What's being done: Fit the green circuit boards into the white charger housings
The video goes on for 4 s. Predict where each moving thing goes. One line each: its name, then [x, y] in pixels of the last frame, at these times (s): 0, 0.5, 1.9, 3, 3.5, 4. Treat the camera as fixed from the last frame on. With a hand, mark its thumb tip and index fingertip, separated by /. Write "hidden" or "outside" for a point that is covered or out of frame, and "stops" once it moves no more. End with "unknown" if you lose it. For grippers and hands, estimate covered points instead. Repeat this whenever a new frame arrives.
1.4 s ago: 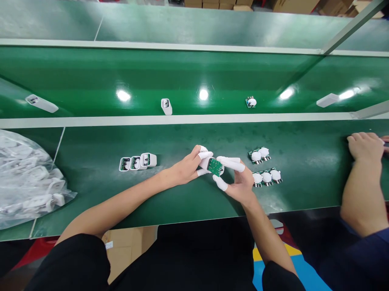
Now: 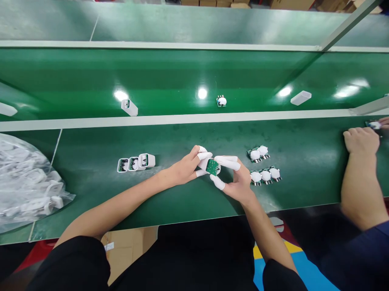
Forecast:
white charger housing: [205, 164] [207, 165] [181, 178] [175, 194] [160, 159] [145, 93]
left hand: [207, 170]/[214, 156] [207, 172]/[211, 159] [205, 147]/[204, 159] [208, 152]/[205, 162] [195, 133]/[190, 135] [161, 99]/[155, 86]
right hand: [214, 175]/[218, 161] [209, 175]/[216, 157] [207, 174]/[211, 158] [206, 173]/[205, 159] [208, 171]/[209, 155] [207, 170]/[206, 159]

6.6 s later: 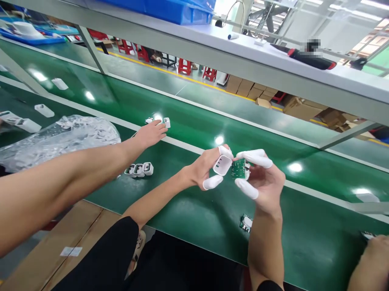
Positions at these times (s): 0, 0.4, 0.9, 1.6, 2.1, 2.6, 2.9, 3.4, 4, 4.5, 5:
white charger housing: hidden [228, 162] [227, 164] [227, 162] [227, 160] [236, 161] [232, 162] [227, 162] [196, 127] [200, 131] [217, 149]
green circuit board: [239, 169] [247, 169] [234, 171] [233, 170] [230, 164] [232, 160] hidden hidden hidden hidden hidden
right hand: [236, 178]/[245, 158] [239, 178]/[257, 158] [227, 180]/[245, 162] [226, 180]/[243, 163] [224, 175]/[240, 153] [227, 169]/[239, 151] [229, 168]/[239, 155] [229, 165]/[234, 155] [225, 167]/[238, 148] [226, 167]/[232, 153] [218, 164]/[221, 151]

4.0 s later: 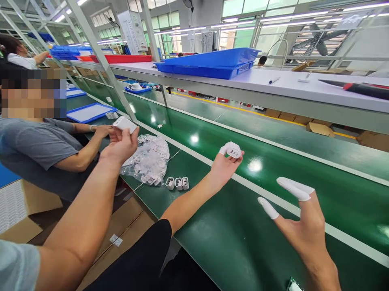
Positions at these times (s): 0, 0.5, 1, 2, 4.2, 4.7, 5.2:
white charger housing: [233, 151] [237, 155] [255, 176] [251, 173] [180, 132] stops
white charger housing: outside outside outside outside [292, 185] [310, 192] [311, 201]
green circuit board: outside outside outside outside outside [388, 225] outside
left hand: [230, 145]/[232, 146] [234, 147]/[236, 152] [256, 166]/[256, 169] [254, 167]/[247, 169] [284, 189]/[275, 178] [286, 193]/[291, 186] [288, 191]/[280, 184]
right hand: [264, 198]/[280, 179] [265, 198]/[273, 184] [255, 193]/[260, 179] [250, 199]/[254, 200] unknown

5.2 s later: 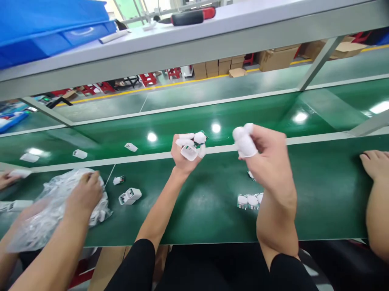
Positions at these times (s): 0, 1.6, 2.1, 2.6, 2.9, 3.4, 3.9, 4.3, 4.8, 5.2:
white charger housing: [189, 152] [190, 171] [193, 169] [166, 160] [166, 164] [167, 140] [166, 135] [179, 157] [176, 165] [176, 165]
green circuit board: [199, 138] hidden hidden hidden [183, 171] [213, 148] [198, 154] [189, 158] [179, 168] [175, 168]
left hand: [203, 145]/[193, 144] [132, 216]/[128, 215] [122, 226]/[123, 223] [174, 170]/[175, 150] [177, 176]/[168, 159] [190, 143]/[182, 138] [191, 141]/[181, 134] [188, 156]/[183, 152] [188, 158]/[181, 162] [187, 158]/[180, 162]

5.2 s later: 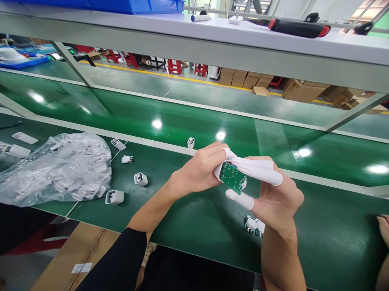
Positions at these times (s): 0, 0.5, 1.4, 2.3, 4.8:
white charger housing: [220, 171] [223, 172] [222, 164] [221, 160] [236, 154]
green circuit board: [233, 177] [231, 175] [226, 164] [223, 160] hidden
left hand: [233, 166]/[228, 170] [234, 169]/[225, 171] [230, 174]/[229, 164] [226, 172]/[230, 155] [225, 180]/[226, 178]
right hand: [227, 187]/[242, 167] [226, 183]/[236, 165] [225, 176]/[230, 166] [230, 171]/[227, 169] unknown

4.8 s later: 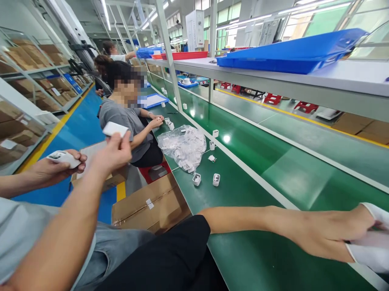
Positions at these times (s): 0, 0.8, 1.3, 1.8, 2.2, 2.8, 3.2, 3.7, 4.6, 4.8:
white charger housing: [374, 240] [386, 245] [339, 195] [312, 165] [317, 176] [296, 215] [294, 214] [301, 191] [284, 176] [284, 176]
left hand: [330, 257]/[328, 255] [353, 244]/outside unknown

